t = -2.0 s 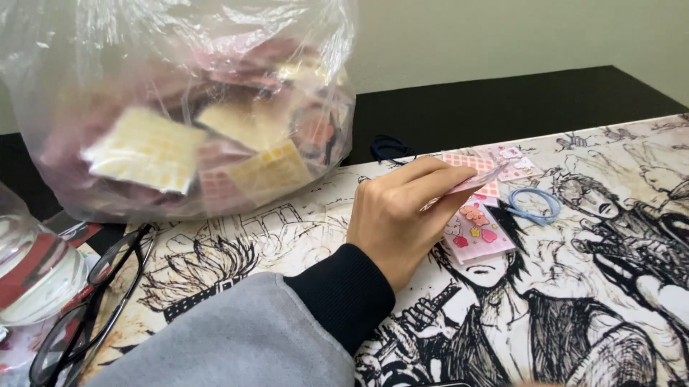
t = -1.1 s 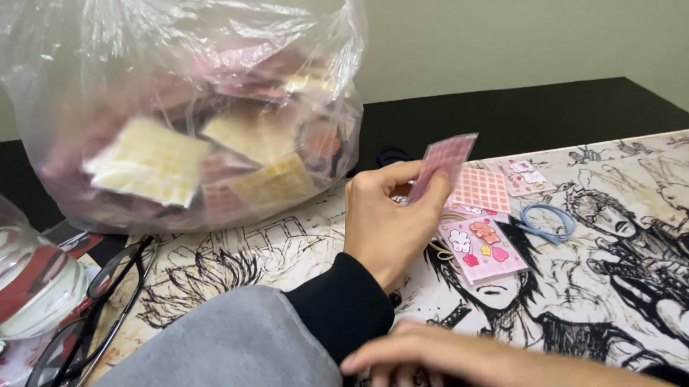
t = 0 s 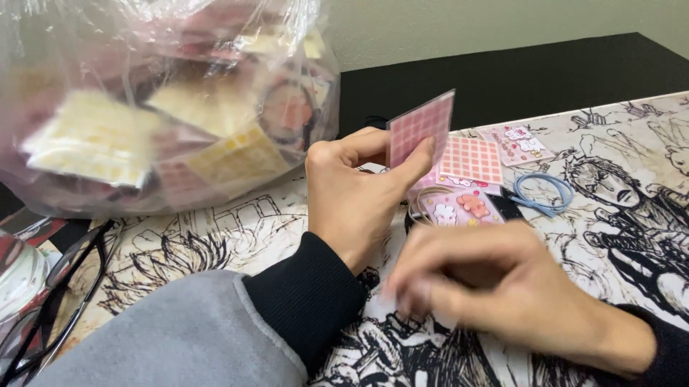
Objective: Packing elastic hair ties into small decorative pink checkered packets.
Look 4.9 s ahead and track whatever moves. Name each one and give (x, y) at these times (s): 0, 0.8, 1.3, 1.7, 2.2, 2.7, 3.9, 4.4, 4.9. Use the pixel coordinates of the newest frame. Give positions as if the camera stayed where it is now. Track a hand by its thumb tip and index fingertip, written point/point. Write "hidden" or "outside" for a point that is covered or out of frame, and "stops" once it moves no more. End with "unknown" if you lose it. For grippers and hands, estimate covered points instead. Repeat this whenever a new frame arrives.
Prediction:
pink checkered packet: (421, 137) (437, 145) (445, 137) (440, 151) (357, 138) (371, 139) (433, 160) (429, 161) (425, 159)
beige hair ties: (427, 202) (427, 202) (427, 202) (427, 202) (432, 215) (424, 201) (470, 167) (475, 177) (454, 182)
left hand: (428, 143)/(429, 155) (463, 166)/(464, 150) (437, 149)/(452, 149) (414, 160)/(446, 121) (397, 121)/(379, 103) (407, 126)/(417, 128) (464, 166)/(463, 139) (463, 163)/(459, 138) (454, 160)/(454, 139)
right hand: (415, 287)/(386, 285) (458, 165)/(452, 135) (483, 135)/(475, 120) (488, 135)/(461, 129) (423, 210)/(439, 195) (441, 220)/(442, 206) (475, 153)/(476, 130) (469, 157)/(475, 131) (467, 158)/(459, 142)

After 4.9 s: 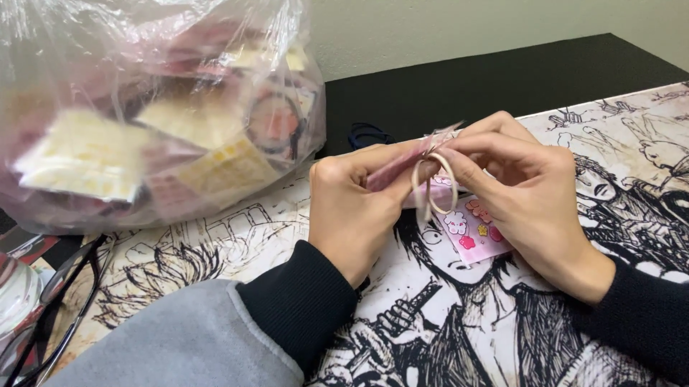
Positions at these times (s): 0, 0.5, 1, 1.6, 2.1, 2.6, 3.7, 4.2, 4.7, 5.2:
pink checkered packet: (407, 163) (389, 155) (407, 165) (404, 167) (404, 165) (407, 169) (442, 142) (432, 160) (427, 168) (420, 169)
beige hair ties: (435, 184) (423, 180) (441, 172) (435, 181) (452, 175) (456, 160) hidden hidden hidden hidden
left hand: (433, 163)/(432, 144) (429, 158)/(418, 136) (432, 164)/(436, 143) (429, 165)/(431, 141) (431, 169)/(428, 142) (444, 175)/(440, 141) (419, 153)/(411, 134) (440, 167)/(438, 145) (441, 161)/(443, 157) (421, 140)/(429, 153)
right hand: (446, 161)/(438, 146) (426, 188)/(427, 156) (443, 161)/(445, 136) (440, 168)/(435, 149) (439, 167)/(434, 151) (436, 173)/(418, 166) (439, 167)/(419, 149) (469, 146)/(461, 119) (463, 144)/(435, 139) (436, 166)/(429, 148)

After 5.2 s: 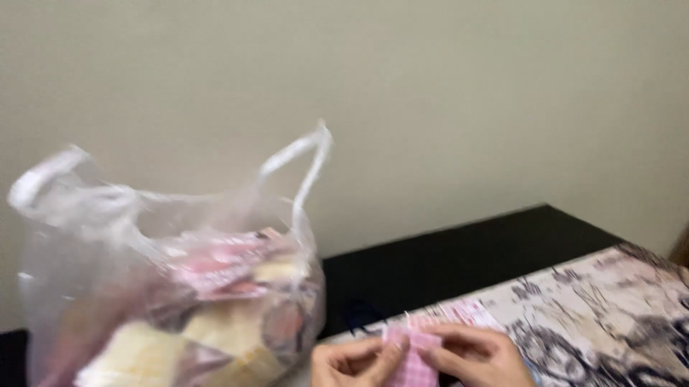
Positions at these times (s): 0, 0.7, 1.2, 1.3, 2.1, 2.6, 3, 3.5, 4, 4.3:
pink checkered packet: (410, 357) (197, 170) hidden hidden hidden hidden hidden hidden hidden hidden
pink checkered packet: outside outside outside outside (457, 335) (393, 314) (394, 317) (374, 317) (375, 324) (375, 318)
light blue hair ties: (490, 378) (490, 378) (490, 378) (504, 377) (460, 348) (430, 329) (409, 301) (406, 304) (396, 312) (397, 317)
left hand: (406, 337)/(414, 346) outside/(56, 106) (422, 325)/(420, 353) outside (430, 353)/(433, 335) (385, 341)/(380, 321) (381, 344)/(356, 300) (380, 340)/(378, 318) (387, 339)/(390, 333) (390, 344)/(383, 326)
right hand: (424, 351)/(417, 329) (191, 161)/(187, 126) (473, 346)/(470, 338) (500, 383)/(497, 368) (473, 347)/(467, 323) (430, 307)/(416, 295) (398, 342)/(394, 311) (395, 342)/(387, 311) (396, 341)/(384, 323) (396, 343)/(388, 322)

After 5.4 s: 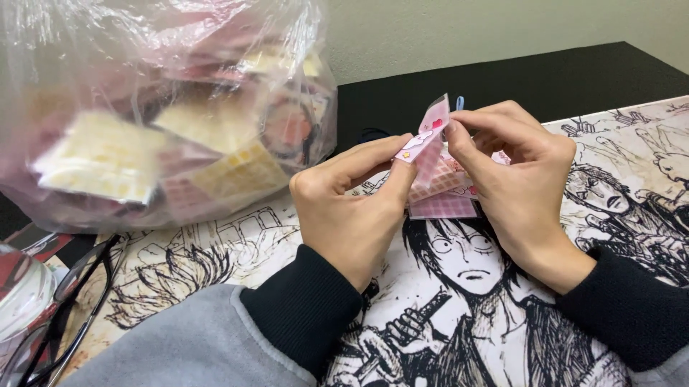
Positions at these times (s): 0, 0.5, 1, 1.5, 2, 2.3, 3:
pink checkered packet: (425, 140) (396, 153) (377, 140) (380, 153) (380, 155) (376, 151) (385, 158)
light blue hair ties: (460, 105) (430, 119) (422, 128) (413, 177) (426, 161) (440, 155) (441, 149)
left hand: (407, 152)/(413, 137) (411, 149)/(404, 121) (383, 135)/(387, 126) (393, 157)/(399, 163) (403, 159)/(400, 148) (401, 151)/(392, 138) (414, 161)/(403, 184)
right hand: (448, 124)/(448, 114) (428, 147)/(420, 137) (425, 165)/(423, 147) (413, 160)/(401, 143) (408, 174)/(406, 147) (417, 160)/(418, 135) (416, 158)/(420, 146)

